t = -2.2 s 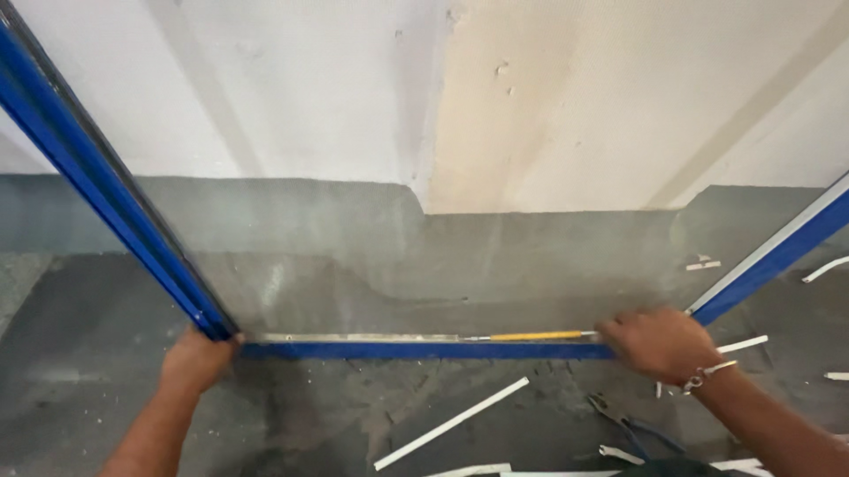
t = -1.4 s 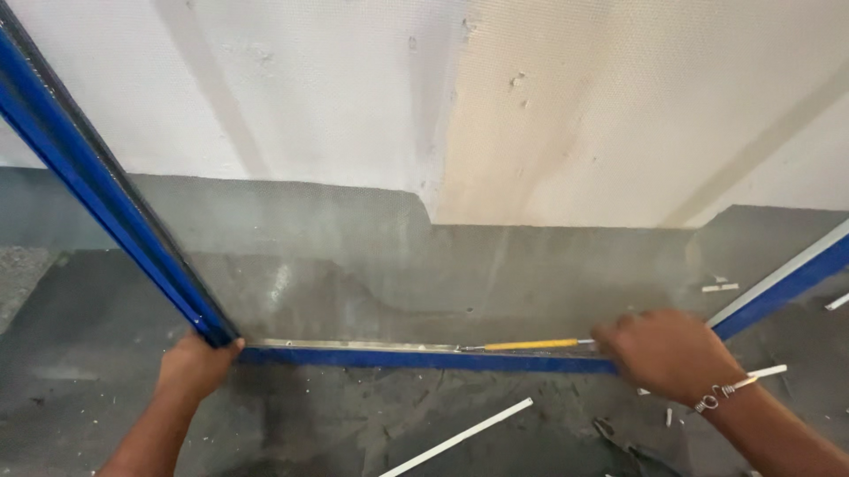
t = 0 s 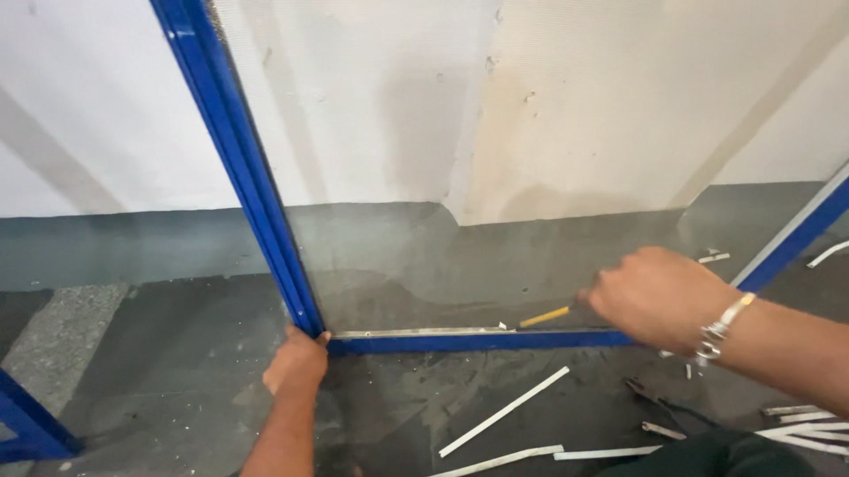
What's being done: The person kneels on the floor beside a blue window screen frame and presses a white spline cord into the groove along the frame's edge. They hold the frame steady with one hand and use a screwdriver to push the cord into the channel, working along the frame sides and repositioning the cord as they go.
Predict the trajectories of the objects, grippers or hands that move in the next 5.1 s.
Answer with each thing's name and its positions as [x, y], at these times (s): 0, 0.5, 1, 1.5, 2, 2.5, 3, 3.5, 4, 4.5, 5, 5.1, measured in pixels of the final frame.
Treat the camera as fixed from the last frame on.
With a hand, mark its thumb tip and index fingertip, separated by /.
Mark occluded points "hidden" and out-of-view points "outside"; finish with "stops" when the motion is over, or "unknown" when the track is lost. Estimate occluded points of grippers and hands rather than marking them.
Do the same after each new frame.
blue window screen frame: [511, 186] [517, 198] [534, 195] [503, 175] [498, 182] stops
screwdriver with green handle and yellow shaft: [565, 311] [540, 213] [614, 362] [575, 328] [526, 337] [504, 313] [484, 293] [476, 282] [467, 269] [458, 283] [471, 272] [473, 268]
blue-handled pliers: [662, 404] [662, 404] [662, 404] [662, 404] [662, 404] [662, 404] [662, 404] [662, 404] [662, 404] [613, 381] [537, 228] [568, 187]
straight white spline strip: [504, 412] [504, 412] [504, 385] stops
left hand: [327, 331]/[292, 330] [329, 332]/[294, 328] [330, 337]/[292, 329] [335, 336]/[296, 333] [337, 336]/[301, 332] [477, 328]/[465, 317] [480, 297]/[483, 289] [476, 285]/[481, 279] [467, 285]/[475, 282] [461, 292]/[469, 287] [472, 283]/[479, 280] [473, 282]/[480, 279]
right hand: [622, 309]/[609, 301] [645, 216]/[605, 198] [668, 367]/[652, 348] [628, 345]/[618, 322] [568, 348]/[556, 329] [436, 292]/[449, 274] [405, 236]/[411, 230] [396, 200]/[407, 205] [626, 364]/[634, 360] [624, 390]/[618, 350] [582, 238]/[569, 209] [590, 213]/[579, 187]

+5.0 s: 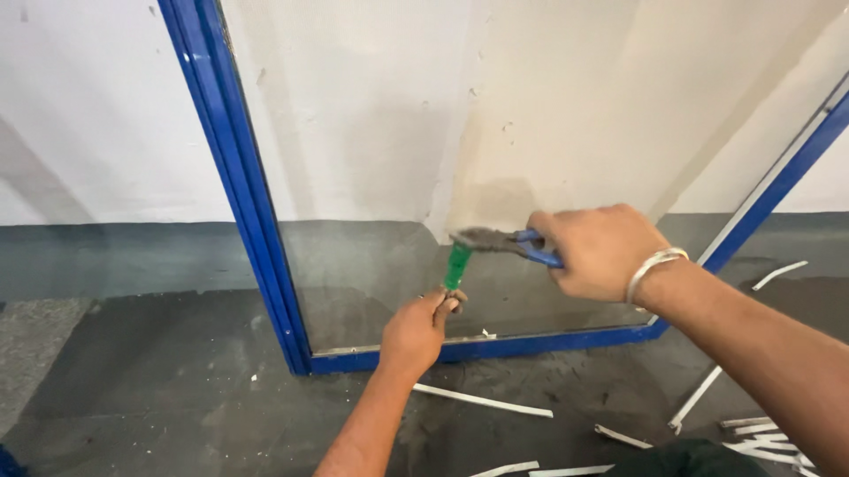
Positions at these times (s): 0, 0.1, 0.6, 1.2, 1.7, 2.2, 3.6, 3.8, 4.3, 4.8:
blue window screen frame: [484, 186] [484, 186] [484, 186] [484, 186] [484, 186] [484, 186] [473, 204] stops
screwdriver with green handle and yellow shaft: [451, 288] [453, 284] [456, 276] [461, 275] [447, 263] [447, 266] [443, 322] [450, 376] [498, 429] [526, 348]
blue-handled pliers: [515, 244] [542, 207] [553, 204] [578, 150] [564, 114] [563, 160] hidden [530, 402] stops
worn white spline strip: [375, 347] [375, 347] [375, 347] [375, 347] [375, 347] [375, 347] [375, 347] [406, 337] [412, 342] [413, 342]
left hand: [452, 298]/[458, 296] [453, 297]/[459, 294] [455, 290]/[461, 293] [458, 289]/[459, 294] [448, 281]/[451, 289] [448, 283]/[450, 291] [328, 344]/[290, 349] [328, 345]/[290, 351] [330, 344]/[292, 346] [332, 342]/[293, 341]
right hand: [555, 255]/[543, 228] [562, 232]/[552, 208] [558, 213]/[556, 219] [585, 191]/[587, 168] [555, 149]/[564, 125] [530, 192]/[543, 186] [442, 289]/[441, 290] [459, 417]/[453, 402] outside/[516, 436] [571, 367]/[544, 349]

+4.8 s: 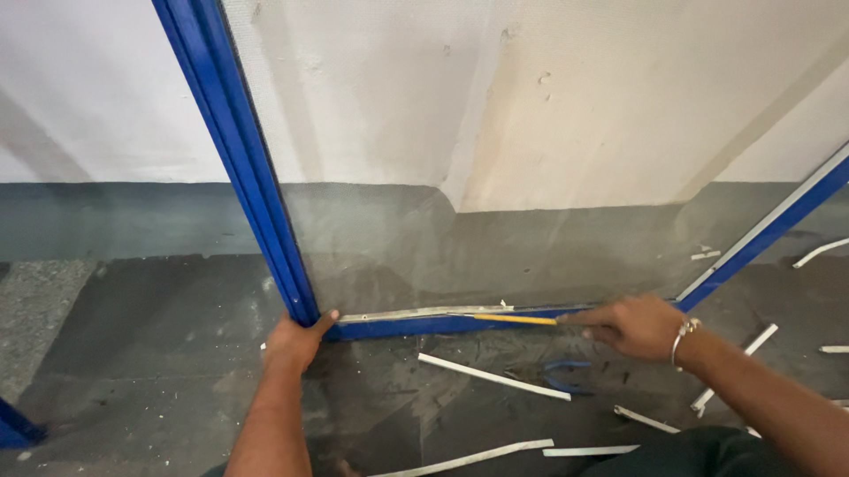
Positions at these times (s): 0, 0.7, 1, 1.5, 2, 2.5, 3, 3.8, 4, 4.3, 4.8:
screwdriver with green handle and yellow shaft: [547, 321] [540, 320] [524, 343] [518, 328] [511, 321] [500, 335] [498, 333] [743, 333] [729, 326] [718, 314] [702, 306]
worn white spline strip: [427, 311] [427, 312] [427, 311] [426, 313] [427, 312] [427, 312] [423, 307] [472, 245] [536, 230] [622, 253] [610, 323]
left hand: [343, 309]/[302, 307] [340, 310]/[299, 308] [340, 309]/[299, 307] [340, 310]/[301, 308] [341, 309]/[302, 309] [340, 305]/[305, 310] [348, 304]/[312, 328] [463, 272]/[452, 253] [523, 266]/[508, 251] [559, 291]/[549, 280] [569, 341]/[564, 330]
right hand: [596, 342]/[566, 323] [569, 333]/[542, 313] [544, 354]/[530, 335] [533, 335]/[515, 319] [532, 327]/[511, 312] [513, 337]/[504, 325] [516, 337]/[505, 325] [710, 304]/[703, 307] [697, 303]/[693, 297] [686, 300]/[688, 287] [672, 289]/[666, 289]

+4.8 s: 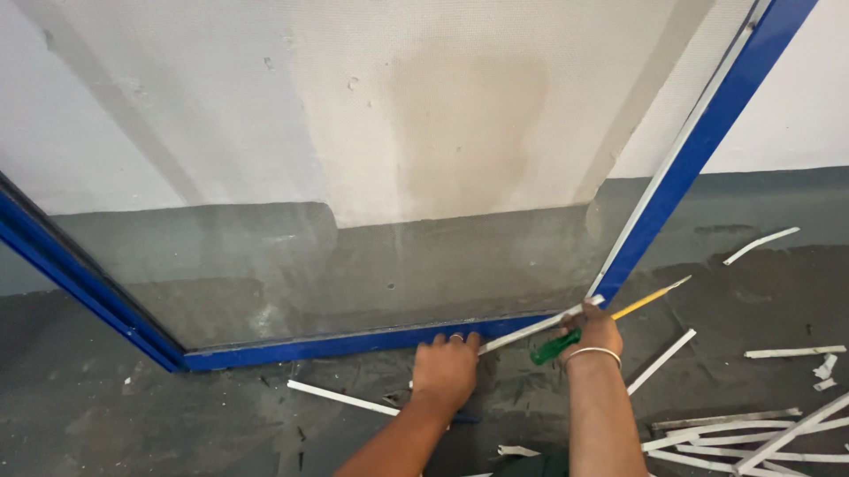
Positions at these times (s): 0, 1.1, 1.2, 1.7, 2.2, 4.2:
blue window screen frame: [369, 179] [375, 168] [374, 171] [246, 121] [133, 86] [322, 141]
screwdriver with green handle and yellow shaft: [621, 314] [643, 320] [640, 323] [642, 317] [640, 296] [485, 346]
worn white spline strip: [511, 338] [673, 428] [673, 428] [673, 428] hidden hidden
left hand: [475, 359]/[472, 347] [118, 291]/[75, 283] [91, 253]/[82, 247] outside outside [192, 127]/outside
right hand: [589, 297]/[586, 296] [615, 311]/[615, 302] [615, 312]/[615, 301] [623, 304]/[619, 300] [635, 280]/[603, 265] [453, 338]/[441, 342]

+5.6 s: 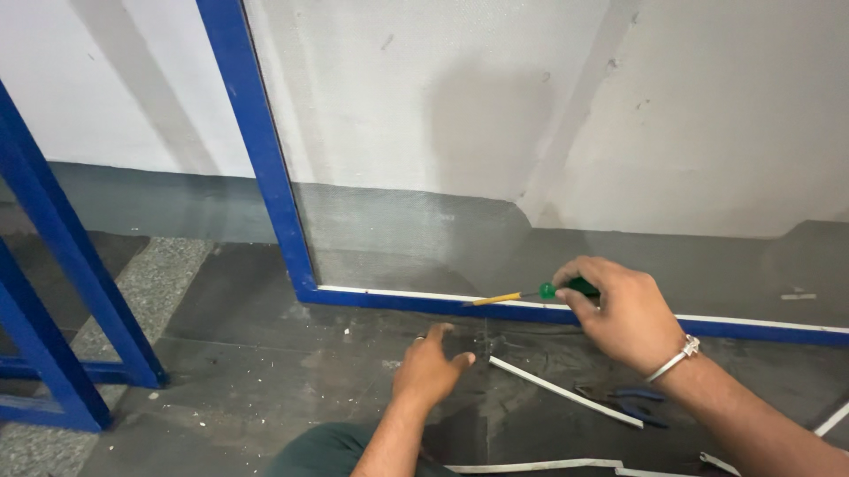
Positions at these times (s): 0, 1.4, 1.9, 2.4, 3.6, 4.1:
screwdriver with green handle and yellow shaft: [521, 295] [506, 267] [493, 248] [491, 249] [521, 390] [546, 346]
left hand: [472, 359]/[446, 325] [491, 296]/[484, 274] [492, 260]/[495, 258] [488, 257]/[493, 255] [446, 313]/[440, 291] [446, 305]/[439, 292]
right hand: [561, 295]/[560, 281] [509, 278]/[509, 264] [437, 166]/[455, 156] [410, 161]/[426, 165] [543, 439]/[535, 385] [581, 388]/[559, 346]

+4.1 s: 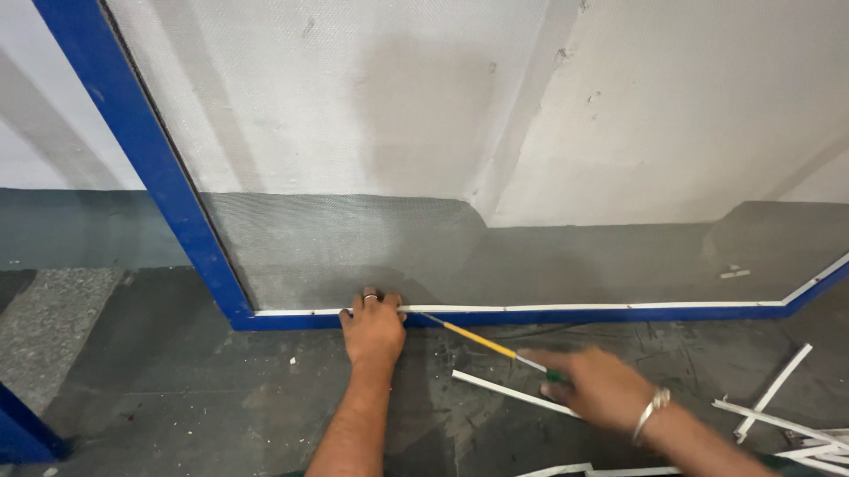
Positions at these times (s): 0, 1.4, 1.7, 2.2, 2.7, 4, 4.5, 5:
blue window screen frame: [504, 159] [500, 179] [503, 184] [498, 185] [504, 181] [476, 184] stops
screwdriver with green handle and yellow shaft: [507, 352] [511, 393] [531, 365] [518, 360] [500, 404] [503, 360] [496, 366] [480, 373]
left hand: [401, 315]/[393, 301] [404, 337]/[397, 324] [403, 336]/[396, 324] [398, 335]/[397, 324] [392, 338]/[397, 325] [256, 350]/[213, 319] stops
right hand: [544, 394]/[520, 350] [549, 431]/[533, 404] [578, 394]/[546, 368] [554, 385]/[527, 360] [528, 439]/[511, 404] [559, 387]/[523, 362] [534, 390]/[504, 365] [516, 396]/[488, 371]

